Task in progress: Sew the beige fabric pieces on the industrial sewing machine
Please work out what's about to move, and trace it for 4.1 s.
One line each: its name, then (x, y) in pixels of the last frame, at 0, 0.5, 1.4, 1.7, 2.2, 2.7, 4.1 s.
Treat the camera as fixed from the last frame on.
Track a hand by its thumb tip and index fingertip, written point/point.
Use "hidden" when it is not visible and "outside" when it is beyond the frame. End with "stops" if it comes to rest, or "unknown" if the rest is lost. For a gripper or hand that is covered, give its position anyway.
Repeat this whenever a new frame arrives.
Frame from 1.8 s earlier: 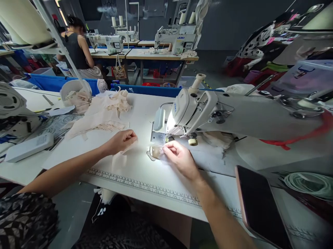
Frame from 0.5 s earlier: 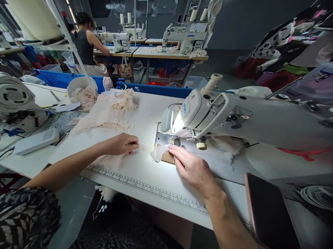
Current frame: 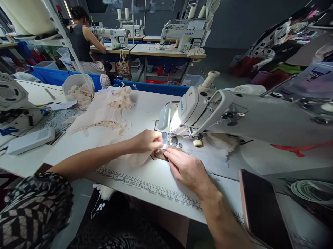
sheer beige fabric piece: (139, 156) (141, 156) (149, 153) (149, 156) (152, 149) (153, 149) (142, 145)
small white fabric piece: (163, 149) (166, 147) (167, 146) (165, 147) (169, 143) (169, 143) (153, 144)
left hand: (159, 144)/(157, 147) (160, 145)/(159, 147) (161, 150)/(161, 150) (159, 158)/(162, 154) (164, 153)/(162, 151) (164, 152)/(162, 151) (145, 131)/(144, 131)
right hand: (172, 158)/(159, 154) (176, 156)/(165, 152) (172, 155)/(166, 154) (172, 156)/(165, 154) (185, 150)/(175, 144) (181, 147)/(175, 143) (167, 153)/(162, 148)

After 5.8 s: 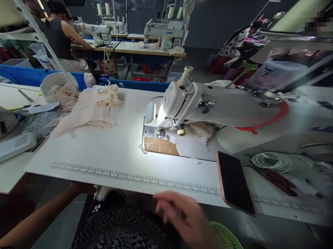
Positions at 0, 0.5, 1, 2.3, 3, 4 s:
black smartphone in pink case: (235, 182) (231, 174) (228, 170) (241, 176) stops
small white fabric piece: hidden hidden hidden hidden (186, 141) (181, 145)
right hand: (160, 198)/(152, 195) (221, 172)/(242, 170) (222, 173)/(239, 169) (248, 176)/(242, 166) (190, 136)/(189, 140) (189, 151)/(187, 151)

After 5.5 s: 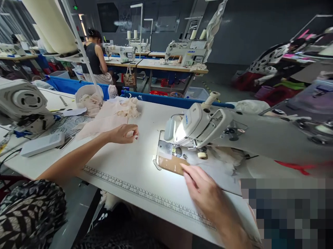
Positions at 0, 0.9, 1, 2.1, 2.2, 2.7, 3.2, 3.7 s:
sheer beige fabric piece: (121, 140) (140, 154) (140, 154) (146, 158) (146, 158) (149, 157) (148, 154) (150, 150)
small white fabric piece: (174, 165) (164, 157) (164, 158) (170, 157) (170, 157) (170, 156) (170, 156) (174, 153)
left hand: (133, 138)/(132, 136) (153, 150)/(151, 148) (154, 150)/(150, 149) (165, 155)/(164, 156) (164, 154)/(164, 156) (166, 154)/(166, 155) (166, 167)/(170, 164) (169, 161)/(169, 159)
right hand: (187, 173)/(180, 165) (172, 165)/(168, 160) (172, 165)/(168, 160) (178, 166)/(173, 164) (178, 166)/(173, 162) (174, 166)/(169, 159) (174, 166)/(169, 157) (186, 161)/(181, 155)

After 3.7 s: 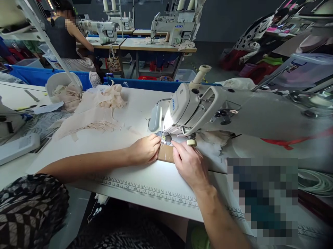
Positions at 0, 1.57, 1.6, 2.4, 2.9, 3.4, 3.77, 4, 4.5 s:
sheer beige fabric piece: (139, 140) hidden hidden (135, 155) (113, 160) (99, 154) (108, 141) stops
small white fabric piece: hidden hidden hidden (158, 145) (159, 151) (151, 161) (153, 152) stops
sheer beige fabric piece: hidden hidden hidden hidden hidden hidden (90, 128) (90, 137) (99, 172)
right hand: (175, 147)/(170, 142) (179, 142)/(175, 143) (178, 143)/(174, 143) (157, 150)/(161, 154) (166, 149)/(162, 149) (158, 159)/(160, 165) (166, 149)/(163, 148) (174, 150)/(168, 149) (171, 157)/(159, 154)

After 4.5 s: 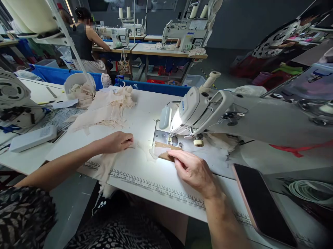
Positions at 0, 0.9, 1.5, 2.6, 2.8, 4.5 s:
small white fabric piece: (159, 151) (165, 147) (165, 147) (168, 144) (169, 143) (165, 137)
sheer beige fabric piece: (108, 165) (139, 155) (141, 155) (148, 149) (150, 148) (141, 143)
left hand: (131, 142)/(127, 146) (159, 144)/(158, 146) (160, 144)/(158, 146) (162, 155)/(160, 152) (164, 153)/(163, 150) (158, 134)/(160, 135)
right hand: (178, 157)/(166, 153) (175, 159)/(163, 152) (176, 155)/(167, 150) (183, 152)/(173, 144) (186, 151)/(176, 144) (184, 147)/(178, 146)

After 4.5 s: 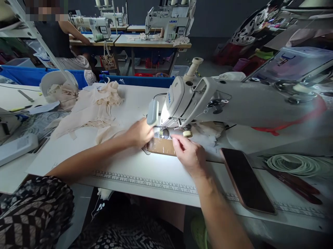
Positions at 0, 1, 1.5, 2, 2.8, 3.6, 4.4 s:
sheer beige fabric piece: (133, 140) (126, 199) (121, 193) hidden hidden hidden hidden
small white fabric piece: hidden hidden hidden (190, 144) (194, 146) (152, 136) (156, 143)
left hand: (149, 129)/(151, 129) (81, 193)/(82, 195) unknown
right hand: (175, 138)/(169, 138) (143, 197)/(138, 199) (137, 198)/(131, 196) (201, 152)/(201, 154) (202, 181)/(206, 187) (161, 142)/(163, 146) (162, 151)/(158, 145)

